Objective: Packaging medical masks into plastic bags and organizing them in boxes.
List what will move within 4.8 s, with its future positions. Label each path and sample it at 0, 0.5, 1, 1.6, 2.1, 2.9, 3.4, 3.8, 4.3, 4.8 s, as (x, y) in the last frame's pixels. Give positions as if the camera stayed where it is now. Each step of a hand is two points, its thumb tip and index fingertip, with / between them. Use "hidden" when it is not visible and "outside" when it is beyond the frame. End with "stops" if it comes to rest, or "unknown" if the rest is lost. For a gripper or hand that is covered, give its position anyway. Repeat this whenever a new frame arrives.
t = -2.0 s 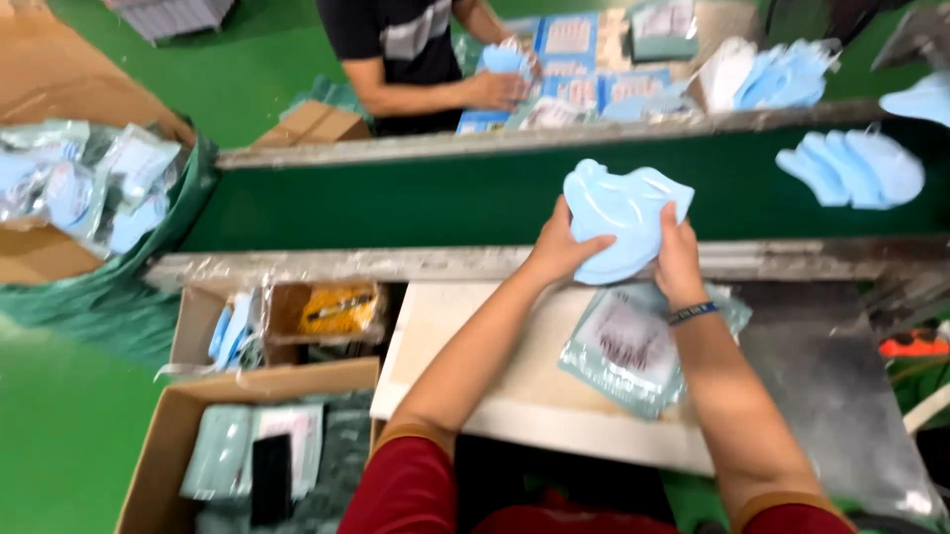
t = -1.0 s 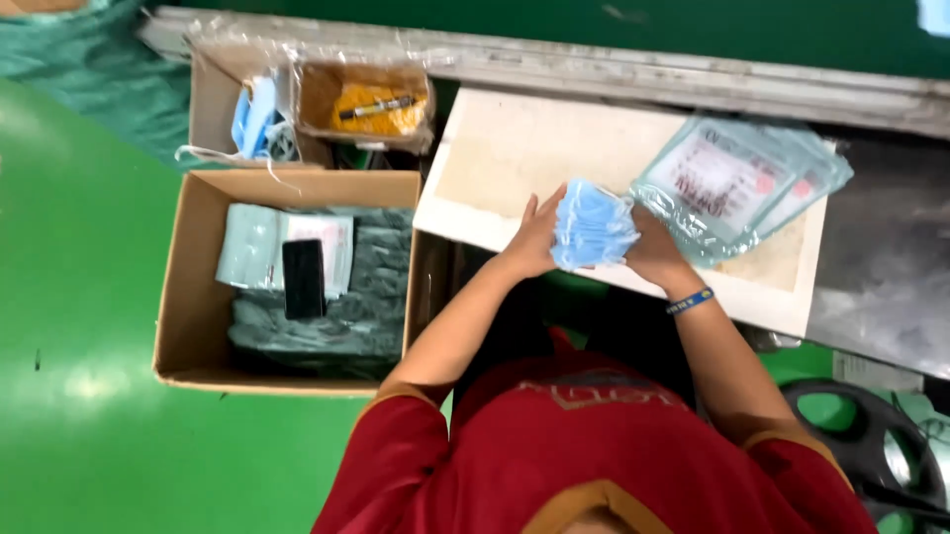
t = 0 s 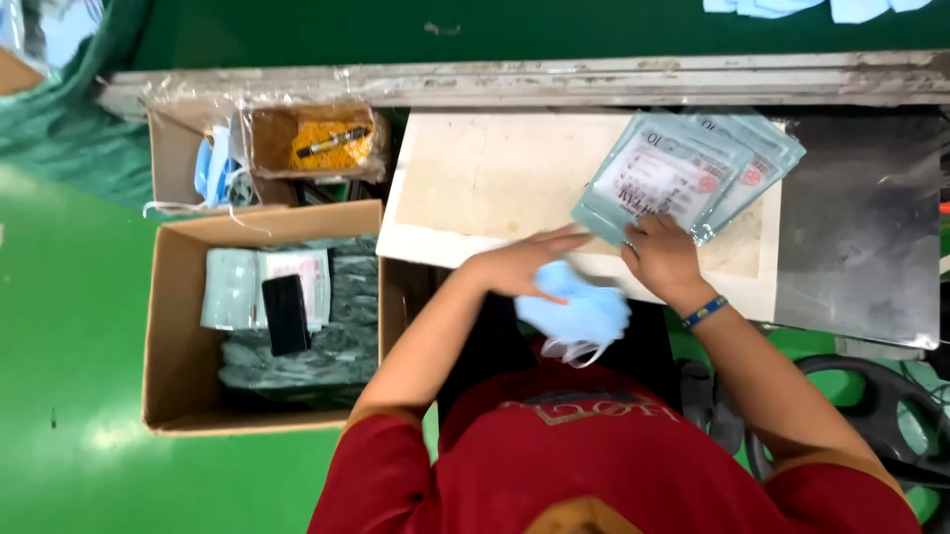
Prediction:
stack of blue face masks: (576, 310) (614, 318) (585, 255) (601, 268) (609, 345) (608, 335) (635, 333) (612, 334) hidden hidden
printed plastic mask bag: (658, 181) (656, 183) (687, 231) (575, 280) (590, 333) (586, 334) (622, 341) (600, 349) hidden hidden
left hand: (563, 305)/(585, 242) (606, 319)/(611, 294) (579, 246)/(577, 232) (566, 296)/(580, 282) (567, 330)/(576, 305) (583, 329)/(568, 322) (592, 327)/(583, 323) (584, 325)/(574, 319) (232, 132)/(187, 97) (482, 222)/(465, 198)
right hand: (626, 251)/(627, 233) (628, 213)/(614, 198) (624, 239)/(613, 225) (565, 319)/(559, 305) (611, 331)/(605, 319) (654, 299)/(654, 293) (660, 301)/(656, 292) (626, 306)/(626, 298) (664, 270)/(654, 256) (666, 49)/(701, 4)

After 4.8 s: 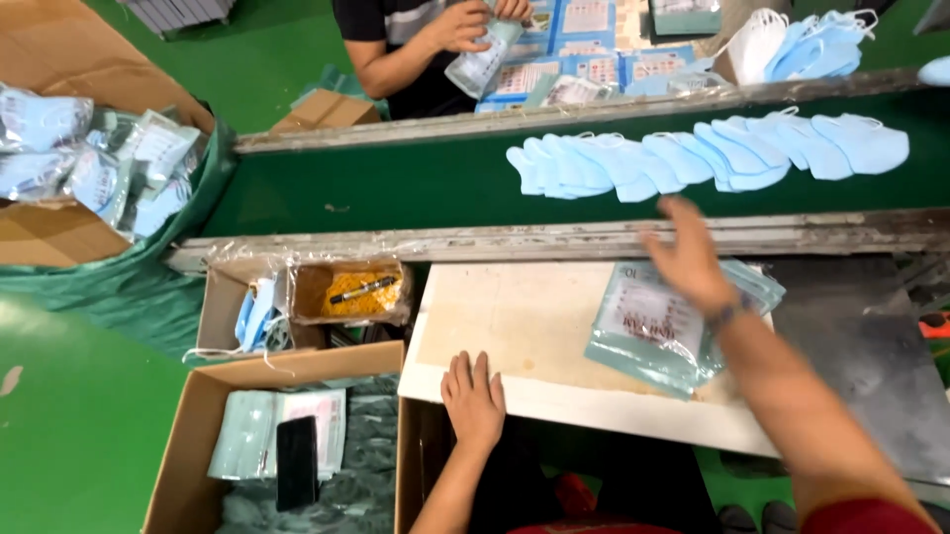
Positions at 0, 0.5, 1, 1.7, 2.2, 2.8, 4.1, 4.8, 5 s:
stack of blue face masks: (591, 166) (606, 157) (635, 152) (538, 369) (550, 369) (567, 383) (547, 379) (510, 387) (515, 390)
printed plastic mask bag: (650, 326) (650, 326) (650, 326) (650, 326) (650, 326) (650, 326) (647, 334) (643, 352) (645, 360)
left hand: (497, 376)/(481, 354) (512, 250)/(491, 228) (616, 182)/(584, 157) (544, 396)/(530, 340) (556, 386)/(557, 347) (558, 437)/(556, 385) (570, 375)/(576, 360) (556, 366)/(554, 359) (557, 375)/(555, 360)
right hand: (642, 234)/(664, 202) (611, 204)/(637, 175) (639, 183)/(646, 175) (564, 385)/(559, 365) (577, 374)/(582, 361) (576, 440)/(562, 428) (624, 352)/(612, 343) (592, 363)/(589, 335) (590, 365)/(588, 339)

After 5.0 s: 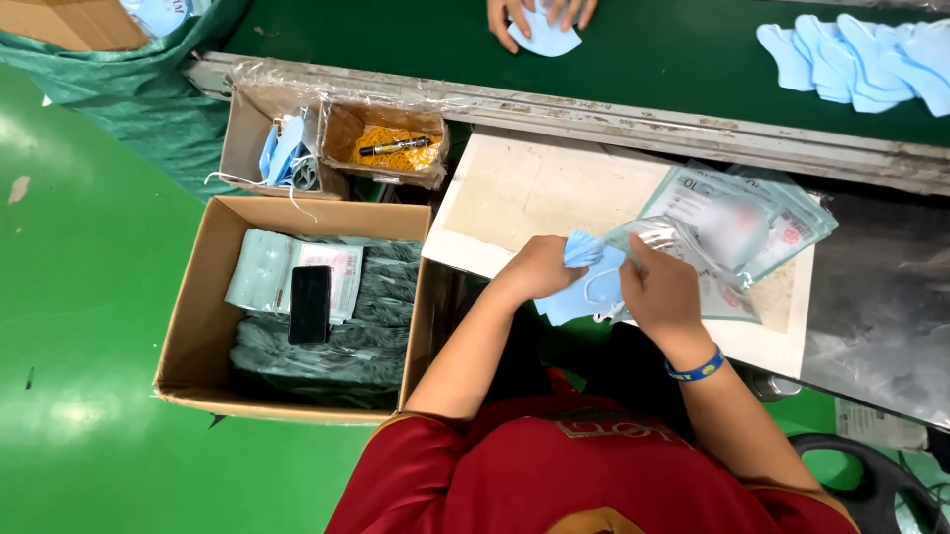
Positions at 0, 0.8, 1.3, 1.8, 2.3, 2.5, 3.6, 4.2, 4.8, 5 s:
stack of blue face masks: (586, 280) (647, 350) (627, 366) (639, 366) (571, 188) hidden hidden hidden hidden hidden
printed plastic mask bag: (689, 270) (628, 346) (630, 349) (642, 350) (567, 171) hidden hidden hidden hidden hidden
stack of blue face masks: hidden hidden hidden hidden hidden (815, 44) (731, 54) (741, 68) (595, 213) (589, 224)
left hand: (585, 272)/(585, 255) (615, 363)/(633, 359) (617, 336)/(609, 297) (612, 338)/(601, 333) (495, 159)/(500, 148) (291, 37)/outside (630, 143)/(610, 91) (719, 94)/(714, 28) (586, 254)/(582, 194) (577, 251)/(573, 199)
right hand: (625, 266)/(628, 239) (601, 357)/(602, 312) (631, 339)/(631, 333) (657, 331)/(655, 328) (754, 266)/(751, 249) (732, 270)/(725, 267) (748, 84)/(769, 87) (763, 84)/(759, 59) (590, 234)/(611, 213) (600, 248)/(615, 217)

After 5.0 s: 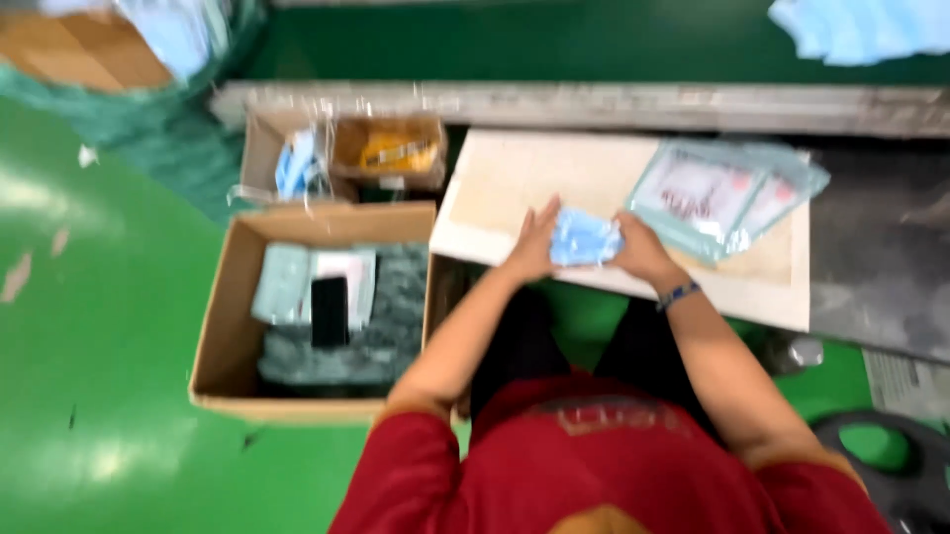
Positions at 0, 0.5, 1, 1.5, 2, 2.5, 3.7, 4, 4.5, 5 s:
stack of blue face masks: (583, 239) (629, 229) (595, 307) (649, 331) (611, 275) (622, 236) (643, 349) (650, 350) (664, 346) (607, 221)
printed plastic mask bag: (695, 196) (695, 196) (695, 210) (697, 207) (684, 221) (651, 233) (644, 338) (650, 338) (665, 335) (604, 212)
left hand: (576, 266)/(568, 214) (593, 271)/(587, 213) (581, 310)/(594, 275) (646, 330)/(649, 303) (605, 275)/(610, 258) (610, 265)/(619, 254) (630, 328)/(622, 317) (633, 320)/(623, 316) (637, 323)/(626, 315) (528, 202)/(536, 186)
right hand: (598, 261)/(611, 229) (603, 262)/(601, 246) (667, 269)/(674, 266) (685, 246)/(688, 231) (676, 250)/(657, 241) (604, 283)/(602, 241) (649, 313)/(652, 307) (667, 309)/(667, 305) (689, 311)/(686, 302) (793, 259)/(779, 254)

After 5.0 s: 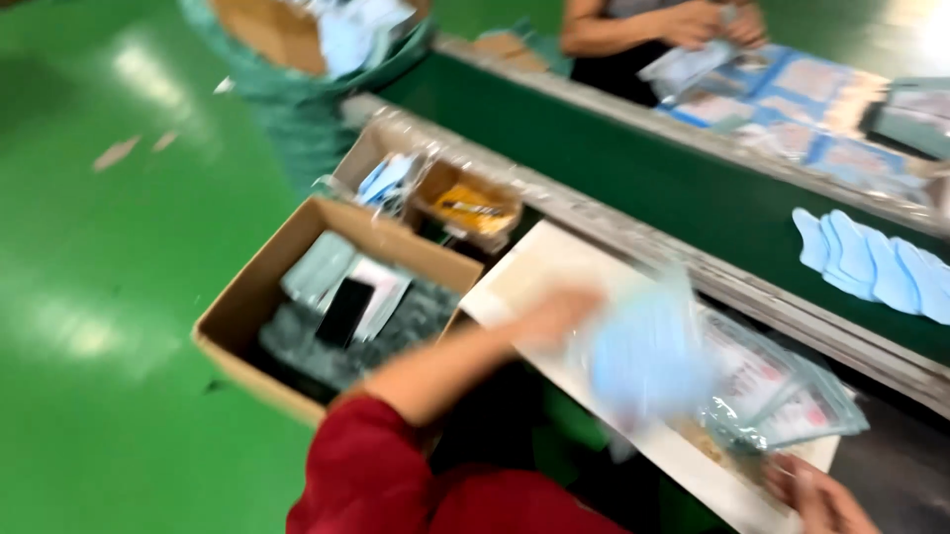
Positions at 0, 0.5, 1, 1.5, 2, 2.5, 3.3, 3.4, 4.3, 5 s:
stack of blue face masks: (868, 260) (868, 260) (766, 208) (747, 191) (732, 236) (632, 330) (621, 351) (636, 352) (661, 325) (682, 328)
printed plastic mask bag: (738, 374) (738, 374) (738, 374) (738, 374) (738, 374) (738, 374) (718, 364) (714, 362) (711, 364) (665, 370)
left hand: (586, 311)/(597, 303) (557, 298)/(547, 264) (565, 328)/(563, 306) (719, 198)/(670, 193) (658, 304)/(667, 282) (584, 376)/(604, 329) (567, 384)/(575, 372) (576, 393)/(598, 361) (623, 368)/(627, 361) (626, 400)/(646, 386)
right hand: (801, 473)/(787, 465) (719, 406)/(722, 388) (743, 250)/(780, 259) (726, 241)/(748, 239) (701, 333)/(698, 292) (614, 390)/(636, 367) (690, 406)/(696, 398) (684, 405)/(688, 398) (685, 379)/(674, 366) (611, 408)/(614, 405)

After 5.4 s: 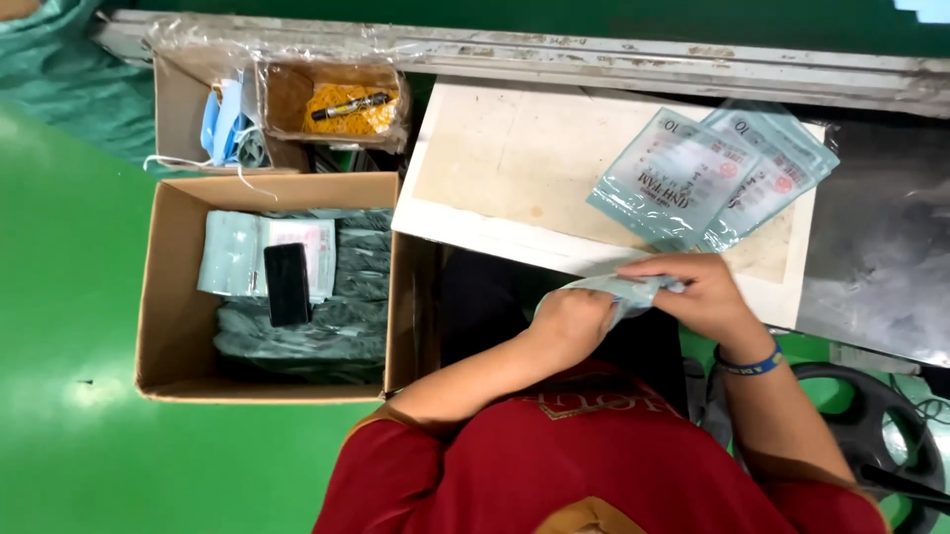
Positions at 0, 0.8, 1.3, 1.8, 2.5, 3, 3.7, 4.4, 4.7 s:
stack of blue face masks: (620, 294) (632, 324) outside hidden hidden hidden hidden hidden hidden
printed plastic mask bag: (612, 294) (628, 317) outside hidden hidden hidden hidden hidden hidden
stack of blue face masks: hidden hidden hidden outside outside outside (568, 186) (593, 213) (590, 212)
left hand: (610, 311)/(611, 302) (608, 296)/(605, 294) (247, 49)/(236, 25) (516, 201)/(504, 174) (613, 41)/outside outside (569, 230)/(555, 155) (581, 247)/(571, 175) (571, 221)/(572, 193)
right hand: (643, 297)/(628, 271) (661, 286)/(667, 278) (712, 226)/(713, 190) (746, 108)/(782, 62) (696, 9)/outside outside (583, 215)/(589, 184) (601, 228)/(606, 190) (591, 234)/(600, 193)

